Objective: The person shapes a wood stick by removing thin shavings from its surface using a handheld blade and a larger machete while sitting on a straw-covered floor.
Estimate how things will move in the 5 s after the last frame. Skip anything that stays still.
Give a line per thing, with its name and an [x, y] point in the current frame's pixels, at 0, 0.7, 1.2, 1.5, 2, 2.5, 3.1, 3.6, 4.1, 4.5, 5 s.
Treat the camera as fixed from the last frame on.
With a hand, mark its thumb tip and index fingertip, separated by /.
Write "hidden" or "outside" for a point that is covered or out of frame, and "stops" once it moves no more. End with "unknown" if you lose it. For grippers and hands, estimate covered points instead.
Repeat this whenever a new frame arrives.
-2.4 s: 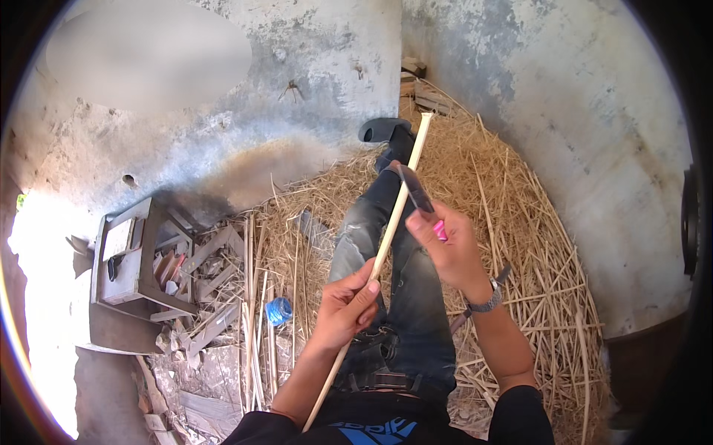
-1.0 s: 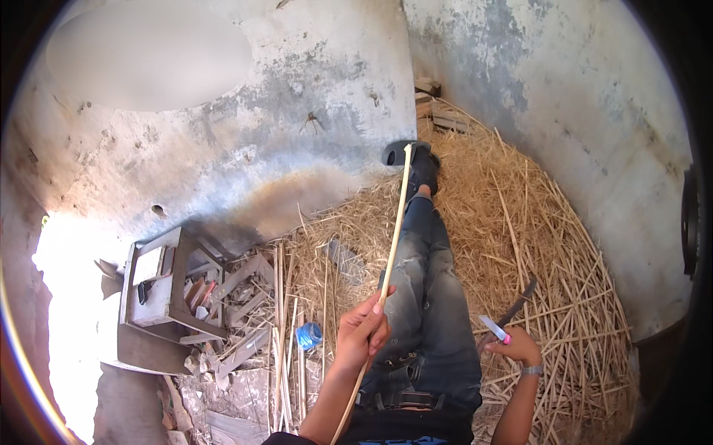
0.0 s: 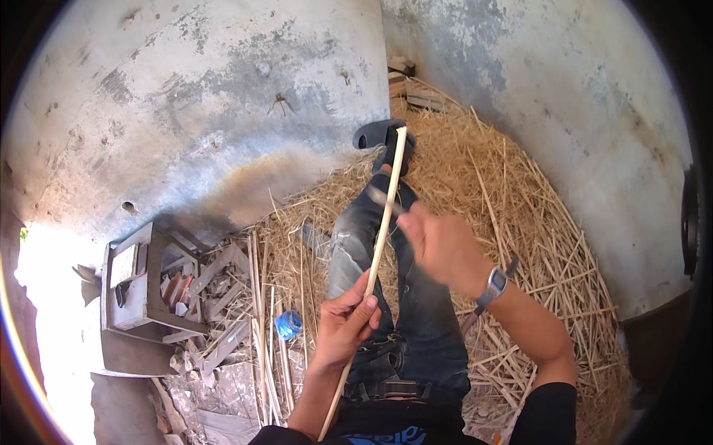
long thin pale wood stick: [372, 278] [355, 272] [363, 272] [359, 272] [354, 296] [345, 289] [342, 292] [348, 296] [349, 302] [361, 300] [390, 287]
small knife with pink handle: [401, 212] [364, 250] [438, 139] [417, 132] [400, 195] [358, 269] [354, 262] [371, 220] [388, 174] [396, 191] [434, 145]
left hand: [373, 300]/[372, 272] [356, 302]/[354, 271] [352, 309]/[362, 277] [348, 313]/[364, 280] [356, 304]/[369, 268] [343, 277]/[353, 249] [340, 274]/[355, 250] [349, 278]/[364, 256] [351, 286]/[359, 260] [364, 289]/[369, 264] [381, 334]/[397, 304]
right hand: [398, 231]/[416, 238] [367, 258]/[390, 253] [411, 130]/[411, 153] [377, 140]/[380, 142] [365, 230]/[370, 221] [361, 276]/[385, 274] [352, 269]/[373, 262] [372, 232]/[398, 232] [393, 180]/[417, 188] [374, 210]/[386, 211] [413, 137]/[411, 135]

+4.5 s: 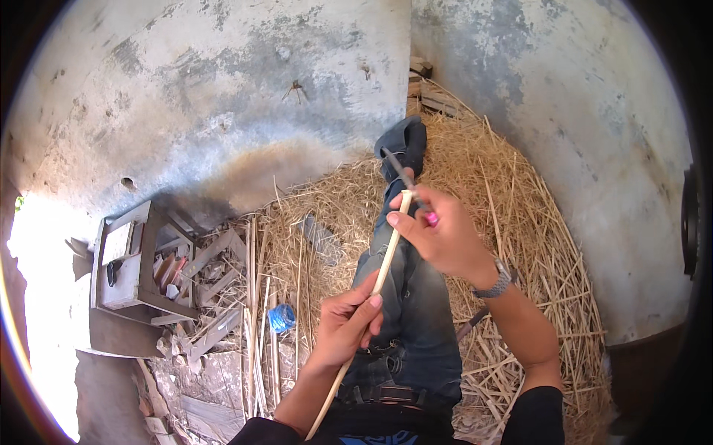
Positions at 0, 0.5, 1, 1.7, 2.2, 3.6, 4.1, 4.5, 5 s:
long thin pale wood stick: [371, 308] [405, 299] [401, 293] [383, 281] [390, 280] [393, 281] [390, 287] [386, 288] [398, 287]
small knife with pink handle: [419, 199] [466, 158] [449, 153] [411, 190] [385, 276] [448, 144] [432, 173] [431, 174] [455, 165]
left hand: [374, 297]/[381, 271] [388, 344]/[404, 313] [386, 332]/[389, 296] [382, 309]/[382, 274] [381, 301]/[391, 269] [381, 310]/[388, 280] [379, 310]/[387, 280] [376, 308]/[386, 281] [385, 311]/[394, 281]
right hand: [395, 217]/[406, 219] [448, 147]/[443, 144] [458, 163]/[450, 130] [419, 217]/[400, 176] [410, 267]/[388, 253] [455, 154]/[443, 131] [439, 188]/[431, 161] [434, 193]/[423, 169] [451, 193]/[441, 160]

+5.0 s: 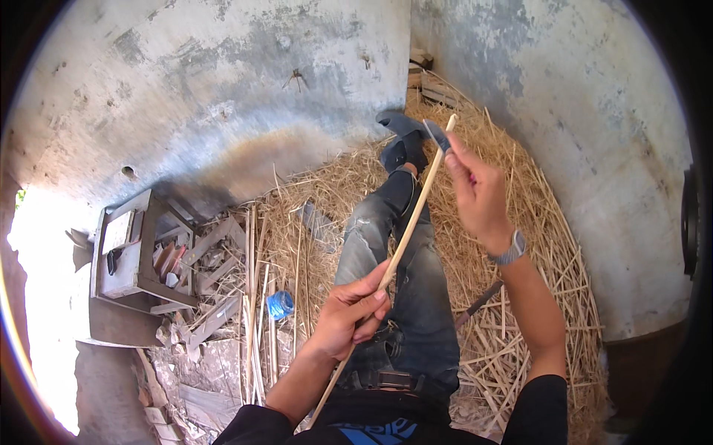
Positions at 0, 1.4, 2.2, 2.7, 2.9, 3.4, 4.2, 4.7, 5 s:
long thin pale wood stick: [392, 267] [380, 263] [387, 280] [382, 272] [375, 271] [381, 269] [371, 260] [356, 247] [367, 193]
small knife with pink handle: [447, 148] [375, 269] [427, 203] [413, 168] [382, 226] [415, 164] [389, 214] [462, 193] [379, 265]
left hand: [379, 291]/[388, 262] [379, 285]/[378, 259] [388, 294]/[388, 269] [385, 287]/[383, 261] [380, 285]/[377, 259] [381, 289]/[378, 260] [374, 283]/[369, 253] [351, 274]/[351, 244] [346, 278]/[348, 252]
right hand: [443, 175]/[433, 143] [400, 265]/[374, 244] [430, 210]/[424, 185] [423, 183]/[413, 162] [396, 231]/[383, 214] [418, 192]/[408, 173] [397, 231]/[374, 207] [428, 262]/[413, 170] [397, 341]/[346, 240]

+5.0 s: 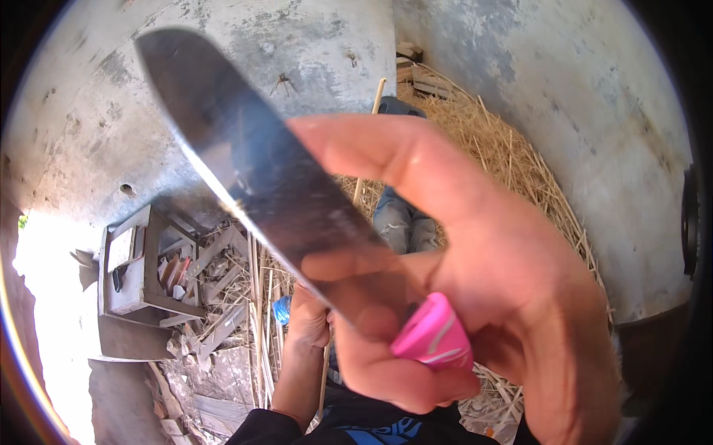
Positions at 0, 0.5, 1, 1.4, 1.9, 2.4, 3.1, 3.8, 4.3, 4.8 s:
long thin pale wood stick: [358, 194] [364, 195] [372, 252] [374, 260] [371, 255] [368, 273] [338, 271] [367, 229] [361, 256] [363, 263]
small knife with pink handle: [356, 273] [367, 275] [414, 193] [411, 195] [387, 269] [402, 178] [417, 146] [429, 121] [402, 201] [383, 251]
left hand: [343, 281]/[343, 255] [343, 276]/[341, 247] [356, 282]/[367, 256] [370, 268]/[381, 234] [353, 273]/[370, 236] [356, 280]/[367, 244] [327, 292]/[345, 249] [347, 279]/[361, 267] [338, 284]/[343, 298] [347, 285]/[349, 300]
right hand: [382, 350]/[320, 249] [386, 334]/[335, 208] [374, 209]/[407, 154] [380, 194]/[387, 166] [372, 261]/[407, 255] [381, 212]/[413, 214] [435, 98]/[445, 141] [420, 105]/[411, 128] [408, 205]/[404, 216] [377, 250]/[391, 255]

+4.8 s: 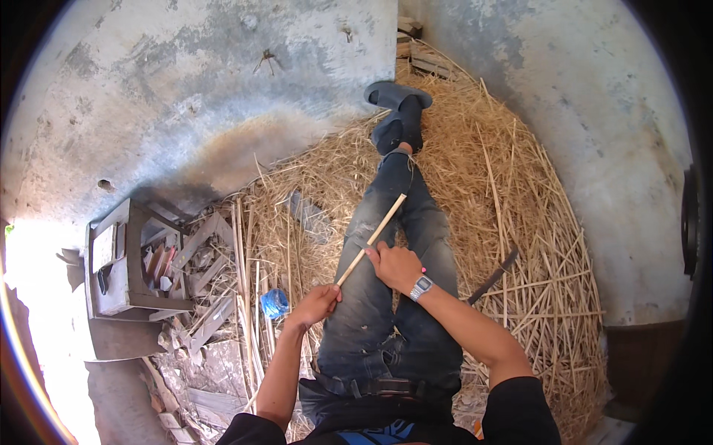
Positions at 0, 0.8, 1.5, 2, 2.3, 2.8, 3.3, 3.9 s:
long thin pale wood stick: [354, 264] [284, 328] [347, 282] [357, 272] [366, 264] [375, 270] [372, 289] [364, 301]
small knife with pink handle: [377, 250] [386, 240] [398, 228] [372, 254] [374, 276] [409, 239] [409, 234] [399, 228]
left hand: [338, 287]/[340, 303] [268, 366]/[269, 380] [325, 309]/[320, 324] [343, 297]/[338, 308] [349, 288]/[344, 302] [359, 288]/[349, 310] [360, 297]/[347, 321] [358, 308]/[377, 289]
right hand: [369, 250]/[384, 255] [394, 239]/[398, 251] [400, 232]/[397, 217] [380, 262]/[370, 246] [378, 278]/[375, 259] [393, 237]/[394, 241] [394, 229]/[394, 240] [396, 221]/[387, 230]

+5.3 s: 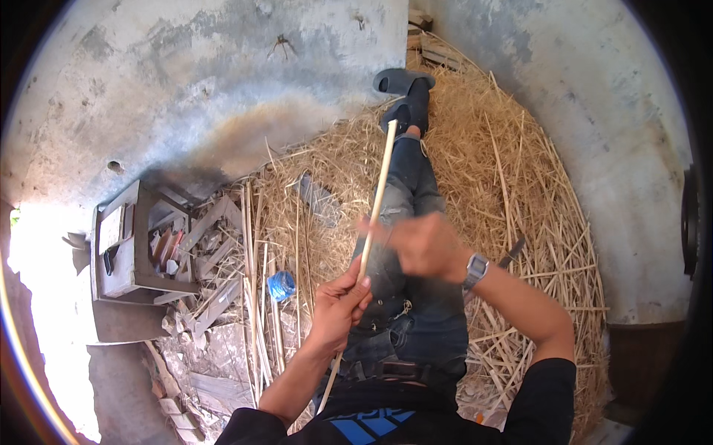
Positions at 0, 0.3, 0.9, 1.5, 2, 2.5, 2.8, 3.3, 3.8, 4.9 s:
long thin pale wood stick: [364, 263] [366, 258] [370, 246] [364, 258] [364, 255] [370, 247] [377, 249] [402, 267] [399, 267] [390, 257]
small knife with pink handle: [384, 236] [386, 231] [394, 197] [356, 267] [375, 213] [383, 245] [428, 200] [462, 148] [458, 149] [452, 179]
left hand: [368, 279]/[367, 257] [369, 278]/[368, 253] [369, 277]/[369, 252] [360, 283]/[367, 264] [361, 285]/[367, 260] [367, 279]/[369, 249] [375, 284]/[375, 252] [389, 309]/[395, 279] [386, 310]/[394, 282] [372, 296]/[387, 274]
right hand: [405, 234]/[370, 211] [407, 234]/[373, 211] [407, 236]/[369, 209] [387, 275]/[344, 251] [403, 246]/[366, 219] [403, 261]/[369, 234] [401, 214]/[404, 188] [439, 140]/[431, 149] [434, 138]/[427, 153] [457, 164]/[425, 173]

